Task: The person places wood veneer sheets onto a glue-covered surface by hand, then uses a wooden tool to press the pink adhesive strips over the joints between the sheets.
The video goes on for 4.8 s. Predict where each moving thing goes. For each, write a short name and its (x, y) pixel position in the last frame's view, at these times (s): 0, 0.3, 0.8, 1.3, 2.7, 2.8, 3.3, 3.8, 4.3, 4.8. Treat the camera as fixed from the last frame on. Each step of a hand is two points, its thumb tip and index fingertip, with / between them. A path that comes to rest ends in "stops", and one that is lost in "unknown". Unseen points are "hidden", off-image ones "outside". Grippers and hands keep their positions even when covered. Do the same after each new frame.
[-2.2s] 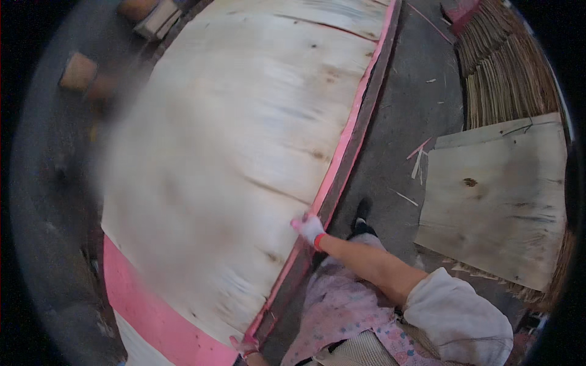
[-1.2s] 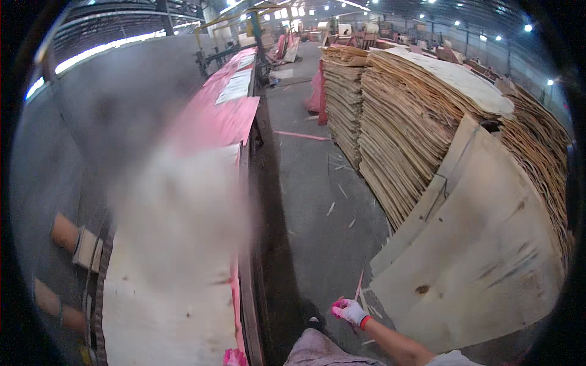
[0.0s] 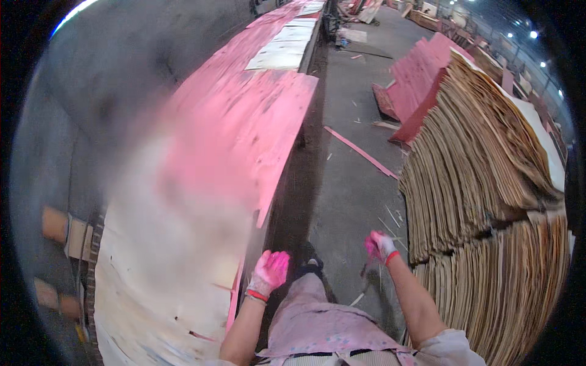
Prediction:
pink veneer sheet with dark knots: (243, 137) (243, 137) (246, 124) (223, 99) (172, 183) (170, 182) (164, 174) (158, 183) (170, 183) (284, 31)
dark flat scraper tool: (367, 264) (337, 211) (317, 140) (289, 79) (228, 176) (223, 171) (203, 170) (210, 168) (236, 162) hidden
left hand: (265, 253)/(276, 253) (270, 205)/(284, 208) (262, 205)/(272, 201) (192, 129)/(194, 135) (186, 285)/(190, 286) (183, 276)/(187, 276) (155, 247)/(159, 245) (176, 253)/(174, 261) (168, 251)/(172, 258) (181, 231)/(182, 227)
right hand: (371, 236)/(370, 240) (332, 181)/(331, 185) (310, 125)/(312, 128) (284, 68)/(282, 72) (220, 162)/(221, 163) (216, 157)/(216, 158) (197, 152)/(199, 154) (203, 148)/(204, 155) (220, 157)/(224, 163) (266, 174)/(270, 175)

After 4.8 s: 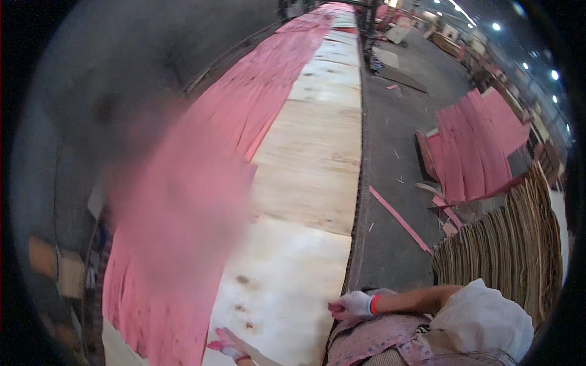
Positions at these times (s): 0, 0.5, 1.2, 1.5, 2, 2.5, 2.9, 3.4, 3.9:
pink veneer sheet with long splits: (469, 151) (469, 151) (469, 151) (469, 151) (469, 151) (464, 141) (455, 134) (441, 134) (430, 104)
left hand: (211, 339)/(210, 331) (351, 290)/(343, 283) (359, 265)/(356, 268) (383, 194)/(379, 195) (392, 171)/(389, 175) (415, 144)/(410, 146) (451, 120)/(447, 123) (450, 122)/(448, 124) (452, 98)/(451, 100)
right hand: (335, 316)/(336, 312) (398, 312)/(391, 309) (442, 213)/(440, 211) (455, 181)/(452, 180) (483, 148)/(484, 150) (487, 156)/(488, 156) (476, 155)/(477, 155) (471, 161)/(470, 157) (472, 142)/(471, 137)

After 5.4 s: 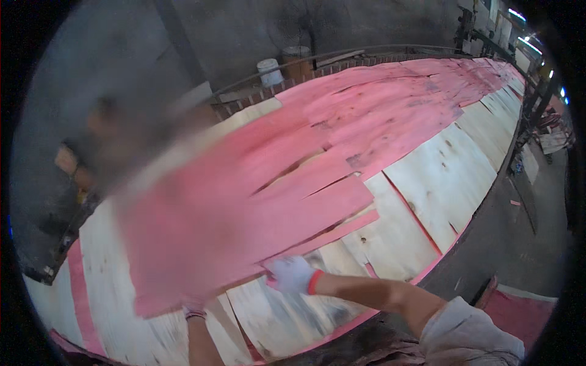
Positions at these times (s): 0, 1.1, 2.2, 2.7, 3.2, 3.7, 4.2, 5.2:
pink veneer sheet with long splits: (243, 215) (224, 206) (217, 200) (215, 206) (191, 220) (422, 226) stops
dark flat scraper tool: (249, 277) (276, 266) (271, 264) (268, 260) (293, 336) hidden hidden hidden
left hand: (185, 286)/(184, 278) (199, 282)/(200, 279) (188, 272)/(190, 268) (197, 274)/(198, 274) (202, 278)/(203, 274) (249, 317)/(245, 309) (380, 361)/(378, 346) unknown
right hand: (271, 277)/(274, 271) (287, 238)/(290, 236) (276, 237)/(279, 236) (280, 230)/(284, 231) (270, 308)/(274, 314) outside outside unknown

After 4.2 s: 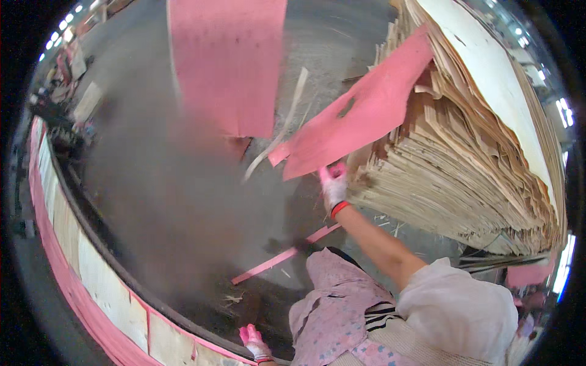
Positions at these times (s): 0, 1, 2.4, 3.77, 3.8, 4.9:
narrow pink veneer offcut: (357, 114) (313, 58) (262, 134) (101, 263) (101, 263) hidden
long pink veneer strip: hidden hidden (239, 315) (102, 284) (98, 283) (137, 341)
dark flat scraper tool: hidden (366, 79) hidden hidden hidden (117, 321)
left hand: (249, 328)/(242, 328) (267, 155)/(264, 142) (206, 343)/(201, 342) (100, 271)/(99, 261) (98, 272)/(96, 264) (150, 343)/(151, 340)
right hand: (318, 171)/(328, 168) (301, 147)/(293, 125) (295, 77)/(286, 63) (95, 273)/(88, 271) (90, 274)/(84, 272) (116, 330)/(120, 331)

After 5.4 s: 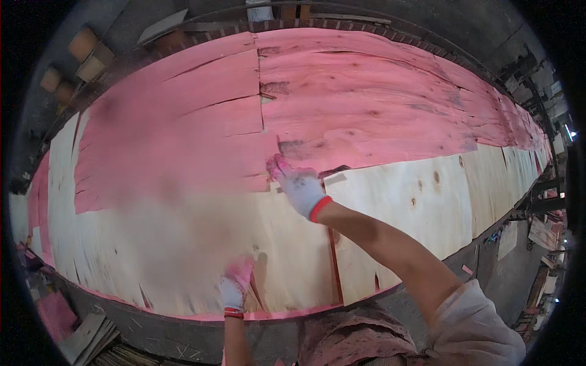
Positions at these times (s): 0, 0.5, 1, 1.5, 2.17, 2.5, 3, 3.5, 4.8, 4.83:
long pink veneer strip: (244, 273) (270, 231) (279, 232) (235, 254) (244, 255) (292, 271) (430, 319) (466, 305) (460, 206) (460, 202)
dark flat scraper tool: (330, 173) hidden hidden hidden (323, 145) (383, 223) (444, 327) (477, 314) hidden hidden
left hand: (239, 274)/(234, 269) (285, 232)/(271, 213) (275, 243)/(279, 246) (243, 230)/(249, 233) (247, 227)/(251, 229) (304, 256)/(305, 246) (427, 326)/(423, 312) (456, 305)/(450, 303) (461, 192)/(460, 195) (460, 187)/(459, 190)
right hand: (291, 184)/(281, 170) (279, 214)/(276, 205) (282, 214)/(283, 207) (298, 149)/(299, 141) (305, 115)/(306, 115) (330, 268)/(332, 252) (453, 308)/(451, 303) (483, 307)/(483, 303) (509, 170)/(511, 161) (508, 168)/(510, 159)

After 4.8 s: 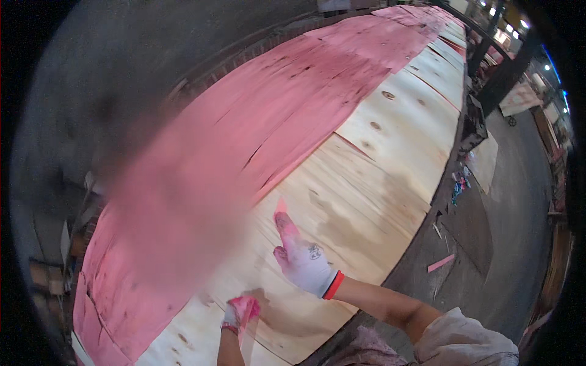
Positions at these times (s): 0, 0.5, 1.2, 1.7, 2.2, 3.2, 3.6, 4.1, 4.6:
long pink veneer strip: (247, 331) (255, 316) (252, 308) (251, 307) (253, 318) (256, 364) (283, 345) (273, 344) (267, 364)
dark flat scraper tool: hidden (228, 182) (234, 171) (308, 212) (294, 216) hidden hidden (296, 332) hidden
small pink veneer patch: (281, 209) (191, 153) (179, 157) (179, 157) (179, 157) hidden hidden hidden hidden
left hand: (253, 301)/(256, 303) (252, 279)/(256, 283) (252, 277)/(256, 281) (250, 274)/(255, 280) (247, 275)/(252, 281) (285, 308)/(272, 297) (298, 344)/(272, 324) (278, 353)/(278, 345) (277, 348)/(275, 344)
right hand: (281, 251)/(282, 219) (195, 184)/(191, 162) (212, 156)/(212, 159) (276, 227)/(268, 214) (272, 195)/(272, 191) (298, 251)/(292, 238) (285, 339)/(287, 326) (275, 323)/(277, 317) outside

